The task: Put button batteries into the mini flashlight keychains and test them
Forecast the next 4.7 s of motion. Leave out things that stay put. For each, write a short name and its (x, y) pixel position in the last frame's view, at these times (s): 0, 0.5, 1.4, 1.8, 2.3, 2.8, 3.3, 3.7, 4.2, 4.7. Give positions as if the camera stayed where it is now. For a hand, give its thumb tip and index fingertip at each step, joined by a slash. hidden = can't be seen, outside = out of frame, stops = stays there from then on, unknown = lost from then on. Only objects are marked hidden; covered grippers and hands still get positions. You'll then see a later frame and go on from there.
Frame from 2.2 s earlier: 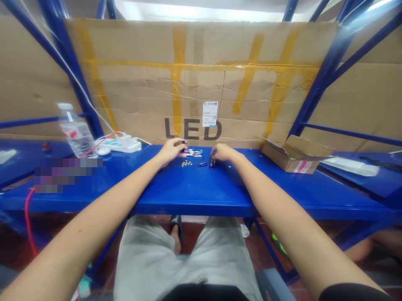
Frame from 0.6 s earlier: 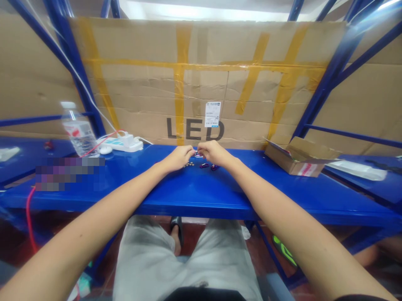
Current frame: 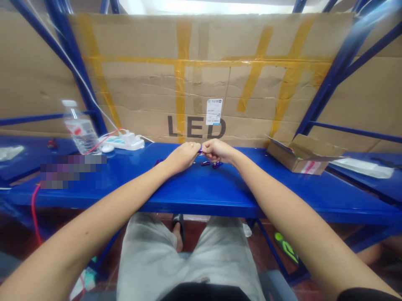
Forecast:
purple mini flashlight: (200, 150) (199, 149) (187, 145) (188, 144) (189, 146) (187, 156) (189, 159) (190, 156) (190, 154) (196, 149)
purple flashlight battery barrel: (205, 164) (205, 164) (201, 159) (199, 157) (195, 158) (193, 159) (191, 160) (192, 159) (194, 154) (198, 150)
left hand: (198, 153)/(198, 155) (198, 150)/(200, 153) (188, 145)/(190, 146) (188, 145)/(190, 146) (188, 147)/(191, 149) (187, 157)/(187, 157) (186, 161)/(189, 162) (188, 161)/(192, 162) (185, 155)/(187, 156) (197, 149)/(197, 150)
right hand: (205, 156)/(205, 152) (205, 154)/(207, 150) (201, 164)/(201, 164) (202, 163)/(199, 161) (199, 162)/(194, 162) (196, 161)/(194, 164) (197, 162)/(191, 163) (199, 164)/(190, 162) (198, 158)/(195, 159) (196, 149)/(198, 155)

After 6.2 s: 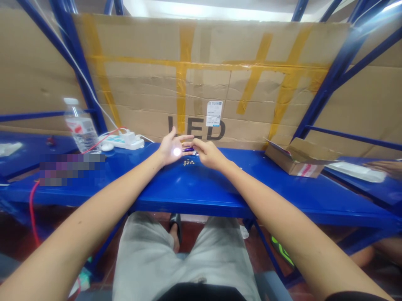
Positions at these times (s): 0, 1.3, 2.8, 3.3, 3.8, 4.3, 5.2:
left hand: (176, 126)/(195, 136) (176, 126)/(195, 136) (175, 124)/(197, 134) (175, 125)/(197, 134) (176, 125)/(196, 135) (176, 124)/(196, 137) (191, 152)/(189, 151)
right hand: (193, 147)/(189, 150) (194, 145)/(189, 147) (195, 145)/(189, 147) (195, 147)/(188, 147) (196, 146)/(188, 147) (195, 146)/(188, 148) (196, 146)/(198, 147)

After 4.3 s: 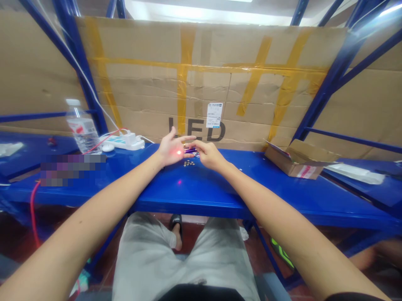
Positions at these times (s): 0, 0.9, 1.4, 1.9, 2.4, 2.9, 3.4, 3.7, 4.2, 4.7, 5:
purple mini flashlight head: hidden hidden hidden hidden hidden (165, 155) (178, 153) (182, 151) (184, 150) (187, 154) (189, 153)
left hand: (177, 126)/(197, 138) (191, 153)/(190, 152) (185, 152)/(185, 151) (183, 157)/(183, 158) (182, 153)/(181, 154) (167, 165)/(170, 160) (182, 163)/(184, 153) (179, 155)/(186, 146) (185, 151)/(186, 152) (191, 157)/(190, 158) (196, 154)/(197, 153)
right hand: (196, 148)/(188, 149) (196, 147)/(198, 148) (203, 152)/(200, 152) (199, 158)/(200, 161) (216, 148)/(212, 148) (205, 155)/(204, 158) (215, 152)/(213, 154) (199, 159)/(195, 160) stops

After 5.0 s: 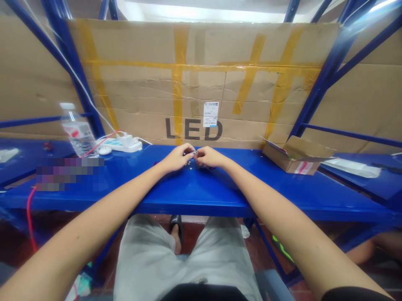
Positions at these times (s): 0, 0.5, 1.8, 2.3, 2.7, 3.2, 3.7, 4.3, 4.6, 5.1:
left hand: (194, 154)/(194, 153) (193, 158)/(194, 157) (185, 169)/(186, 170) (197, 159)/(198, 157) (197, 157)/(198, 158) (194, 153)/(195, 153) (193, 164)/(194, 164) (190, 156)/(193, 156) (190, 154)/(192, 155) (194, 160)/(196, 160)
right hand: (197, 161)/(195, 161) (199, 158)/(196, 157) (202, 165)/(196, 165) (201, 164)/(196, 164) (199, 160)/(195, 160) (201, 148)/(194, 150) (200, 163)/(195, 164) stops

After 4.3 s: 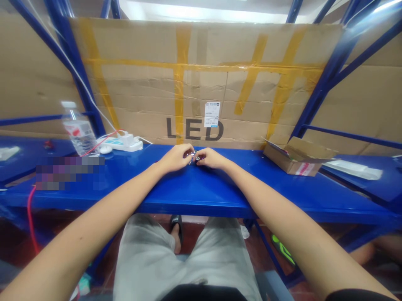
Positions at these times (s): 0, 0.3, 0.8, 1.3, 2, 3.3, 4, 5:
left hand: (191, 156)/(194, 156) (191, 155)/(193, 155) (195, 160)/(197, 161) (195, 156)/(197, 157) (194, 154)/(192, 154) (194, 154)/(192, 152) (184, 157)/(186, 159) (180, 170)/(183, 168)
right hand: (199, 164)/(194, 162) (196, 163)/(195, 161) (199, 163)/(193, 163) (197, 158)/(195, 158) (198, 152)/(193, 154) (198, 153)/(193, 154) (195, 164)/(195, 162) (197, 166)/(193, 164)

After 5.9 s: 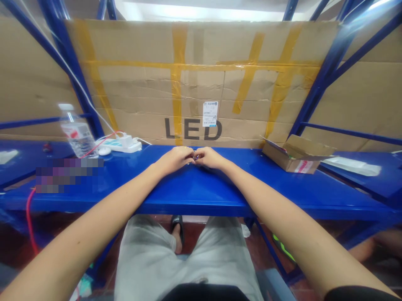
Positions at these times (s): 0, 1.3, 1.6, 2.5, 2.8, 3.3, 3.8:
left hand: (193, 160)/(192, 160) (192, 156)/(195, 154) (188, 153)/(191, 152) (190, 163)/(186, 164) (187, 163)/(186, 165) (187, 163)/(188, 165) (195, 156)/(199, 157)

